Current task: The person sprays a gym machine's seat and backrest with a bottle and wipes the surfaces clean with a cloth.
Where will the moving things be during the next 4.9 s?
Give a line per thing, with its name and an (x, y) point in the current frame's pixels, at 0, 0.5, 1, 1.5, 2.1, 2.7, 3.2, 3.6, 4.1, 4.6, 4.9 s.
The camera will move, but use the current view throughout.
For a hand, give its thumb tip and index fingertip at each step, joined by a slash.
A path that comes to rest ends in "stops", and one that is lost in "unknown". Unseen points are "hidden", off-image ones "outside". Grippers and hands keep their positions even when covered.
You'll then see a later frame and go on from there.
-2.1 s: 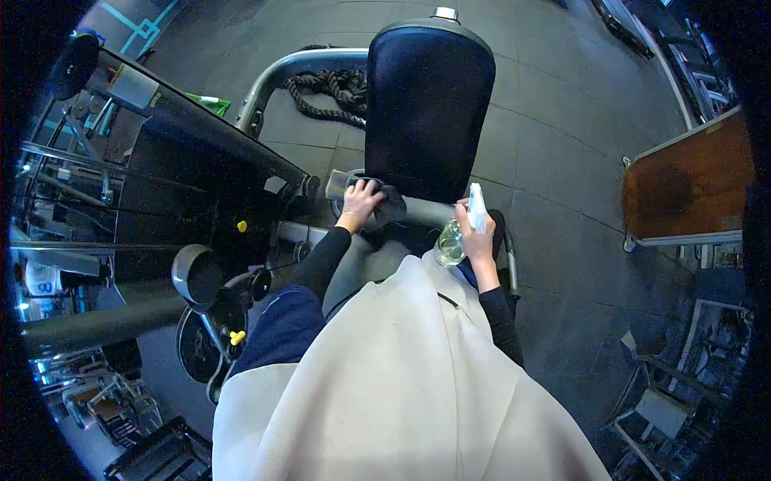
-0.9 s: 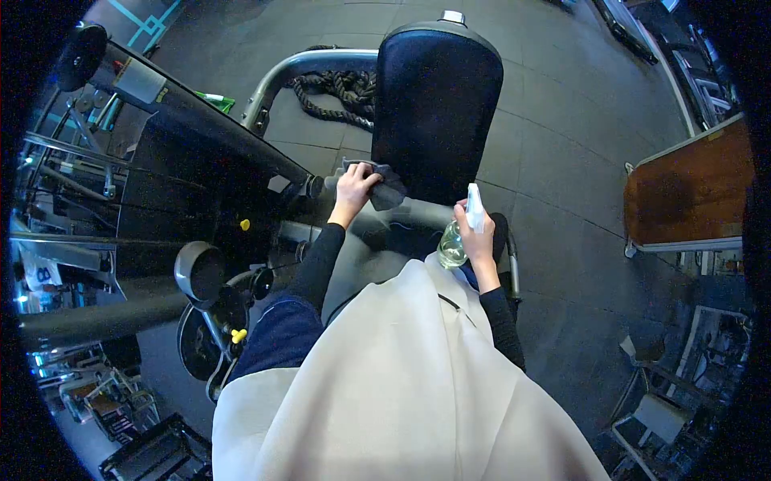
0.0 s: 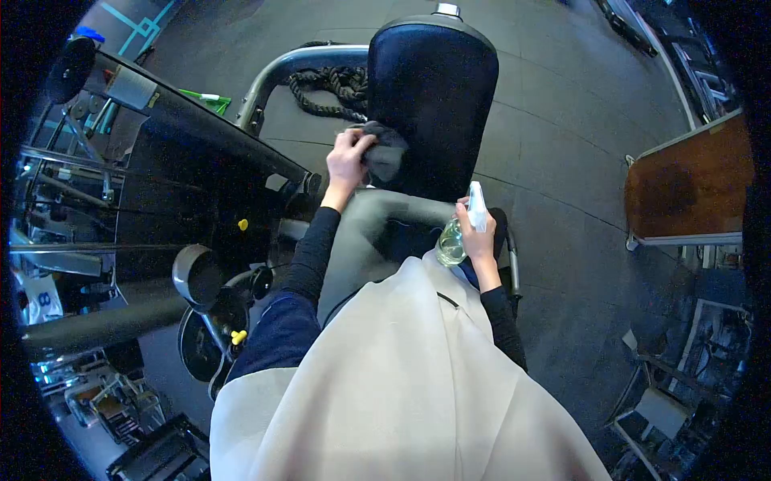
dark grey cloth: (378, 149) (470, 152) (426, 147) (398, 133) (491, 148) (378, 125) (494, 131) (451, 109) (420, 80) (490, 81) (363, 53)
left hand: (364, 155)/(375, 139) (459, 161)/(473, 147) (406, 152)/(421, 134) (378, 142)/(388, 120) (487, 151)/(503, 144) (366, 134)/(374, 113) (480, 140)/(498, 121) (427, 121)/(443, 93) (410, 104)/(409, 70) (466, 91)/(483, 63) (357, 73)/(342, 47)
right hand: (457, 206)/(460, 203) (453, 203)/(458, 200) (463, 204)/(465, 202) (462, 205)/(463, 202) (466, 211)/(468, 206) (467, 208)/(467, 204) (468, 209)/(469, 205) (469, 210)/(470, 205) (466, 207)/(467, 203) (472, 211)/(473, 206) (464, 208)/(466, 204)

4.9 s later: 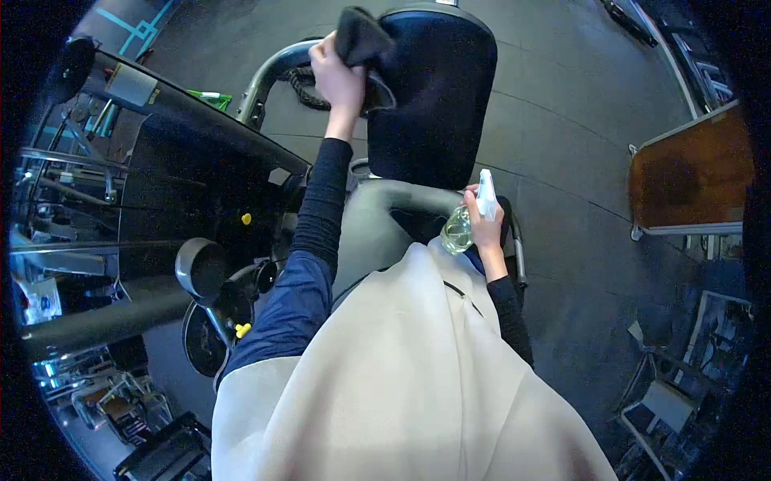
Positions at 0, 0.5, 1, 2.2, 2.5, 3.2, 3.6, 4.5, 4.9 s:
dark grey cloth: (360, 41) (413, 45) (397, 157) (431, 195) (428, 196) (352, 174) (347, 42) (368, 8) (364, 7)
clear spray bottle with white trigger: (467, 218) (466, 216) (467, 216) (466, 217) (466, 217) (467, 218) (465, 216) (467, 178) (463, 186)
left hand: (355, 62)/(339, 35) (400, 66)/(387, 31) (397, 174)/(389, 149) (410, 182)/(435, 177) (406, 184)/(430, 181) (351, 154)/(364, 155) (370, 46)/(366, 40) (374, 27)/(373, 15) (368, 25)/(373, 23)
right hand: (467, 194)/(469, 190) (465, 192)/(468, 188) (467, 192)/(469, 188) (465, 193)/(468, 189) (464, 195)/(468, 190) (465, 194)/(467, 190) (463, 193)/(467, 189) (460, 136)/(457, 140) (457, 147)/(457, 156)

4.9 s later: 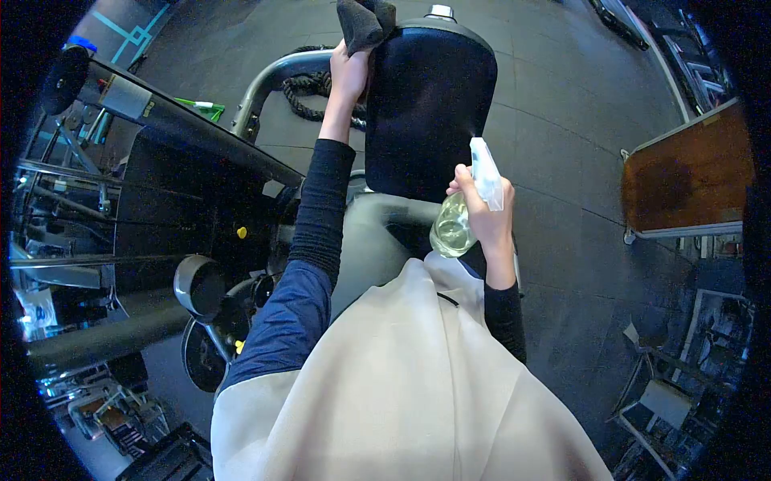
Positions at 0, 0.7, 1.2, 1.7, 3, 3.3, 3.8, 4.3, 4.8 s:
dark grey cloth: (365, 23) (364, 23) (364, 22) (364, 25) (423, 75) (468, 83) (380, 47) (465, 84) (393, 80)
clear spray bottle with white trigger: (464, 207) (459, 212) (470, 213) (463, 222) (466, 230) stops
left hand: (368, 41)/(374, 39) (370, 40)/(373, 33) (368, 41)/(374, 37) (370, 42)/(372, 36) (446, 95)/(410, 55) (478, 112)/(491, 75) (393, 70)/(357, 46) (474, 119)/(495, 91) (414, 95)/(382, 66)
right hand: (459, 169)/(457, 177) (449, 176)/(452, 186) (463, 178)/(465, 189) (452, 187)/(458, 198) (461, 197)/(465, 200) (466, 199)/(469, 200) (467, 199)/(469, 201) (472, 204)/(472, 203) (467, 199)/(469, 201)

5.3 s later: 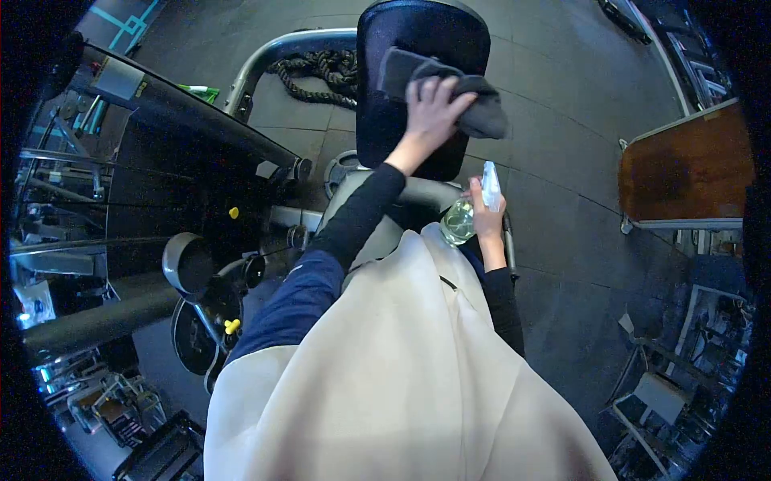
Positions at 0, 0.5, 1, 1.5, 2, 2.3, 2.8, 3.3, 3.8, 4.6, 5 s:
dark grey cloth: (448, 91) (405, 93) (411, 107) (444, 109) (390, 105) (363, 107) (453, 131) (377, 115) (454, 138) (436, 135) (408, 138)
left hand: (453, 119)/(472, 96) (423, 113)/(400, 79) (411, 123)/(423, 99) (455, 136)/(457, 100) (396, 123)/(390, 91) (371, 125)/(349, 100) (453, 157)/(472, 133) (384, 132)/(370, 103) (462, 157)/(476, 141) (446, 160)/(448, 125) (407, 151)/(422, 135)
right hand: (474, 180)/(472, 180) (465, 174)/(464, 175) (467, 177)/(467, 178) (457, 176)/(461, 177) (463, 178)/(464, 179) (462, 174)/(464, 175) (461, 177)/(463, 178) (471, 178)/(471, 178) stops

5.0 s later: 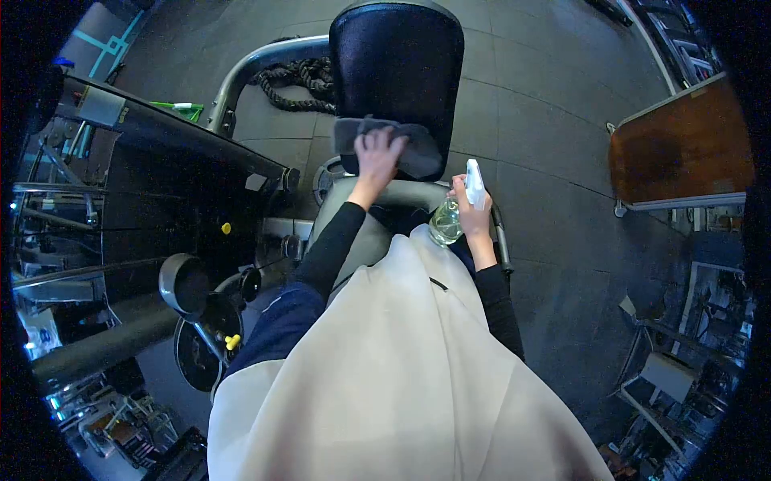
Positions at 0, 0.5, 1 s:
dark grey cloth: (390, 142) (372, 144) (407, 154)
left hand: (390, 155)/(404, 138) (380, 153)/(373, 132) (416, 169)/(428, 159)

